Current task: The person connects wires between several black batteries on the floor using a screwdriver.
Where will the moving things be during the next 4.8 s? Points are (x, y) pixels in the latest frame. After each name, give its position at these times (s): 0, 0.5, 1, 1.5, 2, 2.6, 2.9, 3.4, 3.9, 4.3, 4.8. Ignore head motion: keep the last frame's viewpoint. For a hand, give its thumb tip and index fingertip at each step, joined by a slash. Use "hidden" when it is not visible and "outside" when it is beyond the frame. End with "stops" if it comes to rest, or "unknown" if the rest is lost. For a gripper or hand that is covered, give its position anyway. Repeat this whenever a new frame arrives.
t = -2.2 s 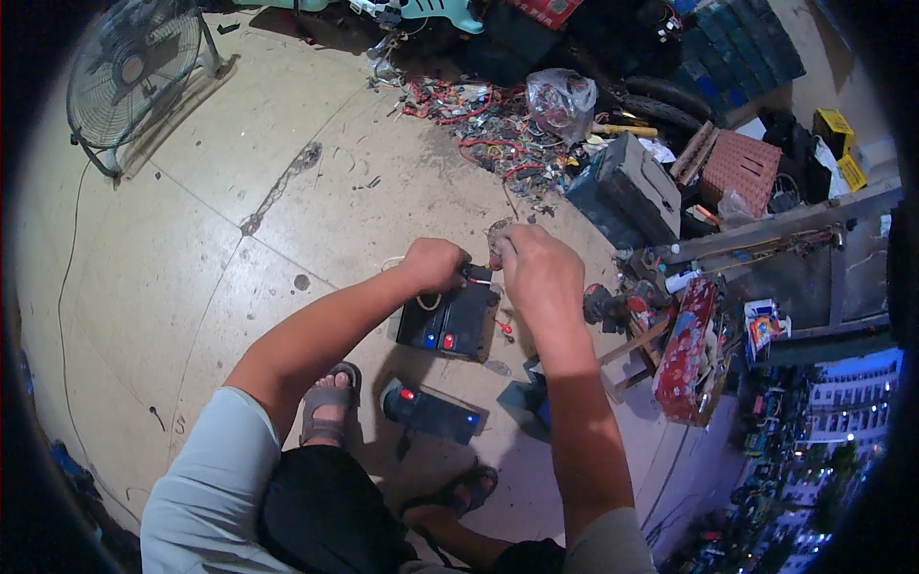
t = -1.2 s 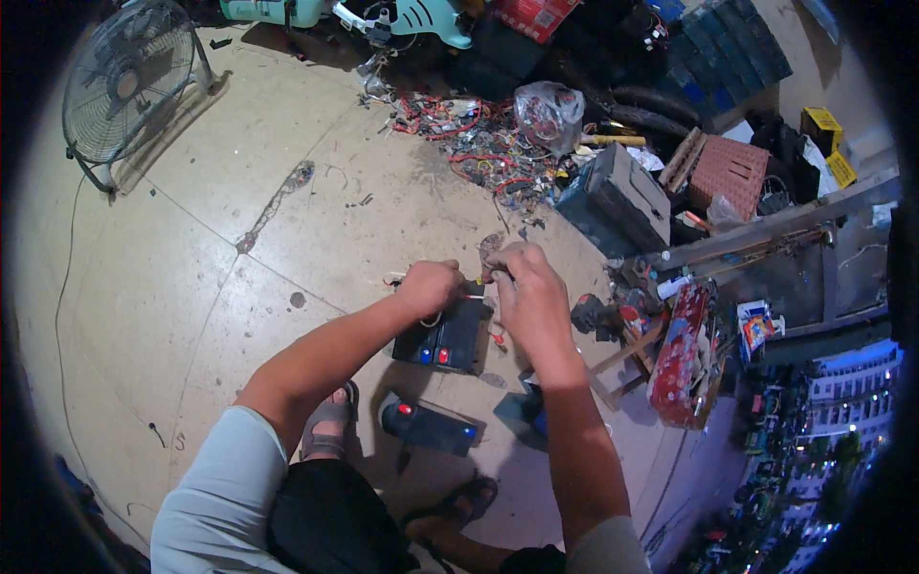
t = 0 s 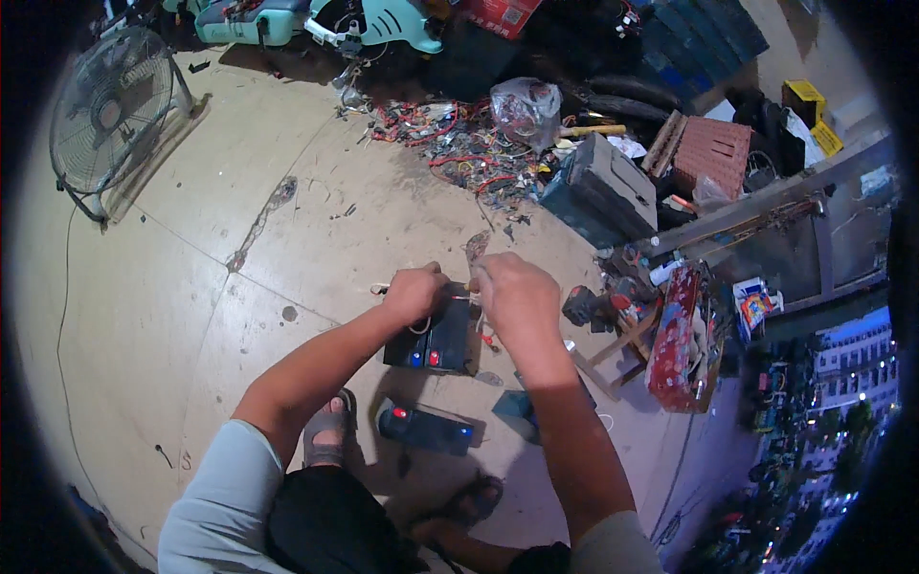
red-handled screwdriver: (475, 283) (476, 265) (474, 271) (480, 266) (516, 297) (640, 408) (642, 459) (659, 455) (642, 449) (638, 461) (665, 466)
short white jumper wire: (419, 330) (419, 330) (418, 332) (422, 328) (421, 306) (256, 356) (288, 205) hidden hidden hidden hidden
left hand: (442, 295)/(439, 290) (442, 293)/(441, 288) (443, 294)/(442, 289) (442, 290)/(444, 281) (409, 281)/(413, 280) (237, 305)/(246, 313) (272, 204)/(269, 212) (460, 219)/(429, 181) (424, 391)/(422, 352) (399, 429)/(418, 390) (398, 438)/(396, 399)
right hand: (492, 282)/(487, 267) (481, 275)/(480, 260) (482, 275)/(483, 254) (496, 271)/(494, 251) (547, 301)/(554, 281) (681, 423)/(681, 411) (678, 467)/(675, 459) (688, 472)/(692, 462) (676, 457)/(670, 443) (668, 468)/(666, 457) (690, 479)/(687, 471)

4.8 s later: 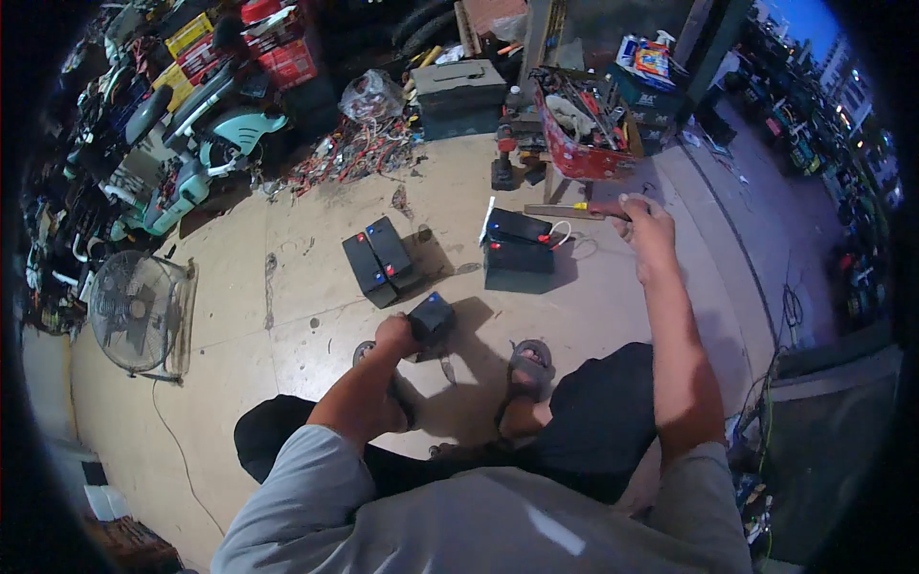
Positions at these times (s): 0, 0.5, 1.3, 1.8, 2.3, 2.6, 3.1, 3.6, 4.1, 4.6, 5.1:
red-handled screwdriver: (593, 208) (583, 211) (570, 205) (584, 212) (582, 216) (577, 193) (610, 178) (580, 205) (648, 185) (575, 216) (589, 232)
white foam sheet: (487, 220) (487, 220) (487, 220) (480, 218) (442, 234) (439, 231) (813, 84) (813, 84) hidden hidden hidden
left hand: (427, 349)/(409, 324) (438, 347)/(405, 335) (478, 233)/(472, 242) (495, 227)/(497, 239) (458, 244)/(456, 248) (414, 236)/(427, 233) (582, 105)/(593, 106) (540, 286)/(540, 259) (515, 277)/(516, 245) (535, 271)/(529, 249) (552, 259)/(548, 252)
right hand: (628, 200)/(629, 200) (612, 201)/(613, 200) (585, 200)/(596, 194) (607, 220)/(619, 203) (610, 220)/(623, 200) (596, 210)/(611, 178) (621, 216)/(662, 174) (587, 220)/(620, 178) (681, 188)/(694, 180) (591, 218)/(601, 200) (605, 237)/(615, 223)

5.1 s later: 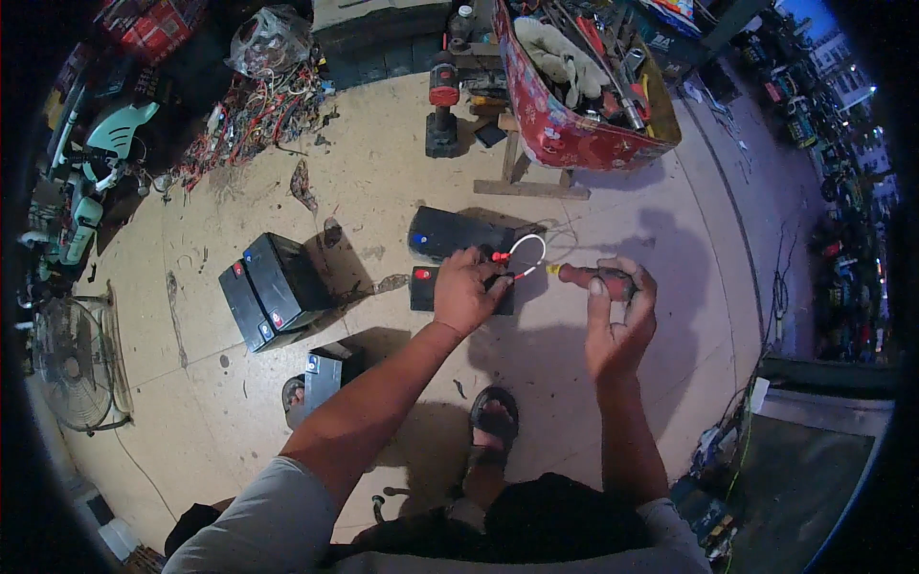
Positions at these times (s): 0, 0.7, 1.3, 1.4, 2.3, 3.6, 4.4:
red-handled screwdriver: (570, 274) (557, 288) (538, 275) (536, 274) (536, 247) hidden (524, 279)
short white jumper wire: (536, 245) (536, 245) (536, 245) (536, 245) (532, 269) (521, 244) (530, 241)
right hand: (598, 286)/(618, 264) (579, 304)/(597, 276) (553, 281)/(557, 257) (536, 280)/(538, 260) (517, 242)/(504, 223) (520, 260)/(536, 223) (541, 276)/(547, 232)

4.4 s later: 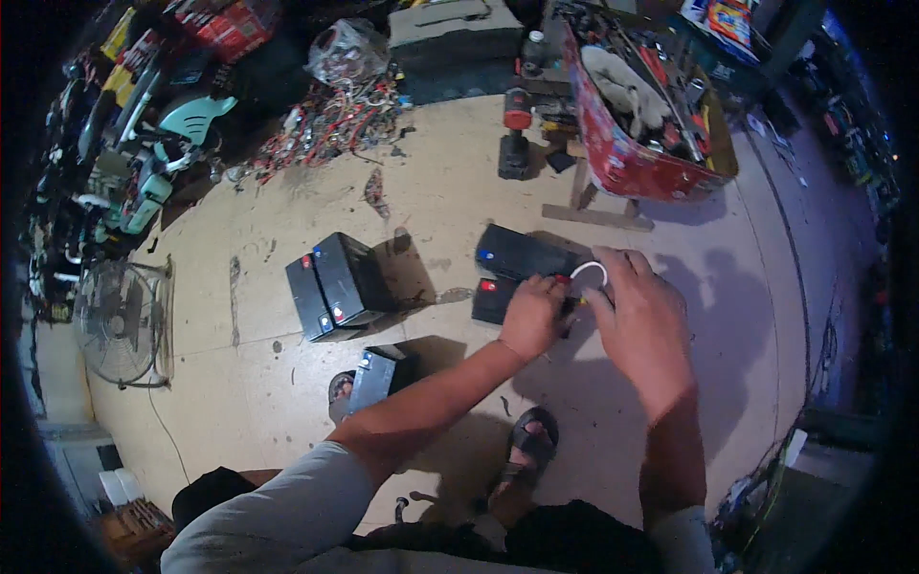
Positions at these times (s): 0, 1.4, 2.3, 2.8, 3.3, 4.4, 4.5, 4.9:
red-handled screwdriver: (580, 300) (647, 277) (609, 276) (604, 276) hidden (582, 255) hidden hidden
short white jumper wire: (592, 267) (592, 274) (585, 279) (579, 279) (549, 281) (561, 284) (561, 284) (572, 276)
left hand: (571, 316)/(566, 293) (557, 285)/(553, 272) (549, 286)/(552, 273) (551, 289)/(557, 275) (555, 285)/(555, 279) (555, 290)/(557, 277) (554, 293)/(557, 276) (549, 294)/(561, 266)
right hand: (596, 298)/(606, 257) (682, 275)/(708, 252) (619, 273)/(637, 252) (612, 274)/(626, 252) (565, 261)/(564, 244) (571, 237)/(581, 207) (578, 248)/(585, 216) (600, 266)/(595, 240)

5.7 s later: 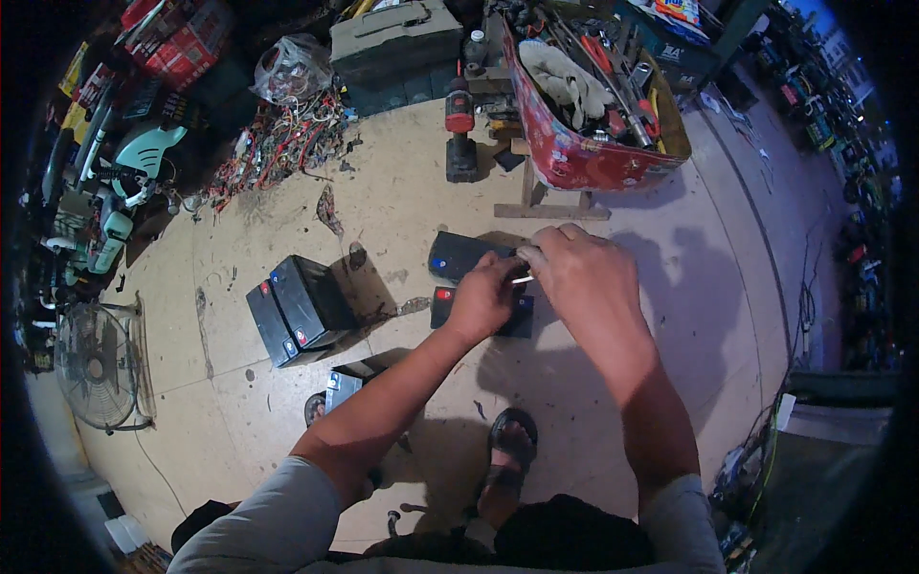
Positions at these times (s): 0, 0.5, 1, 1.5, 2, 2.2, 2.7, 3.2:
short white jumper wire: (523, 280) (523, 278) (520, 281) (517, 279) (518, 282) (517, 283) (500, 282) (479, 281)
left hand: (509, 286)/(521, 265) (514, 292)/(521, 275) (511, 293)/(510, 274) (516, 287)/(509, 272) (511, 289)/(511, 275) (508, 291)/(511, 274) (507, 287)/(503, 272) (481, 284)/(479, 276)
right hand: (553, 270)/(549, 258) (533, 261)/(531, 245) (555, 264)/(550, 245) (539, 265)/(529, 252) (542, 279)/(533, 264) (542, 279)/(533, 263) (532, 279)/(522, 259) (598, 264)/(611, 235)

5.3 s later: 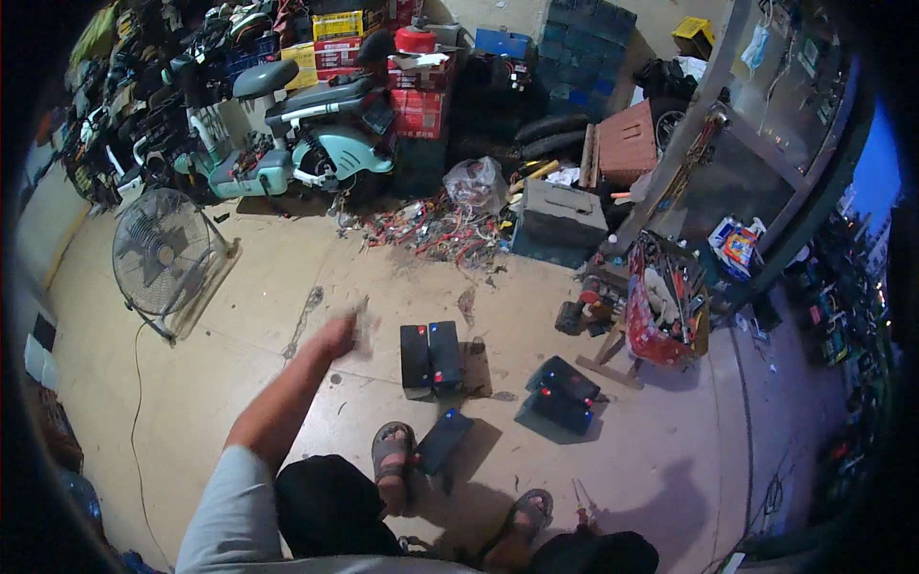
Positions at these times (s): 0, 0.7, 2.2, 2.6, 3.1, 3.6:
left hand: (348, 315)/(356, 323) (416, 383)/(417, 360) (384, 382)/(378, 365) (401, 413)/(395, 389) (424, 417)/(419, 398) (446, 464)/(416, 439)
right hand: (496, 492)/(488, 492) (518, 499)/(510, 499) (583, 423)/(594, 414) (596, 436)/(603, 430) (598, 457)/(604, 456) (567, 472)/(572, 449)

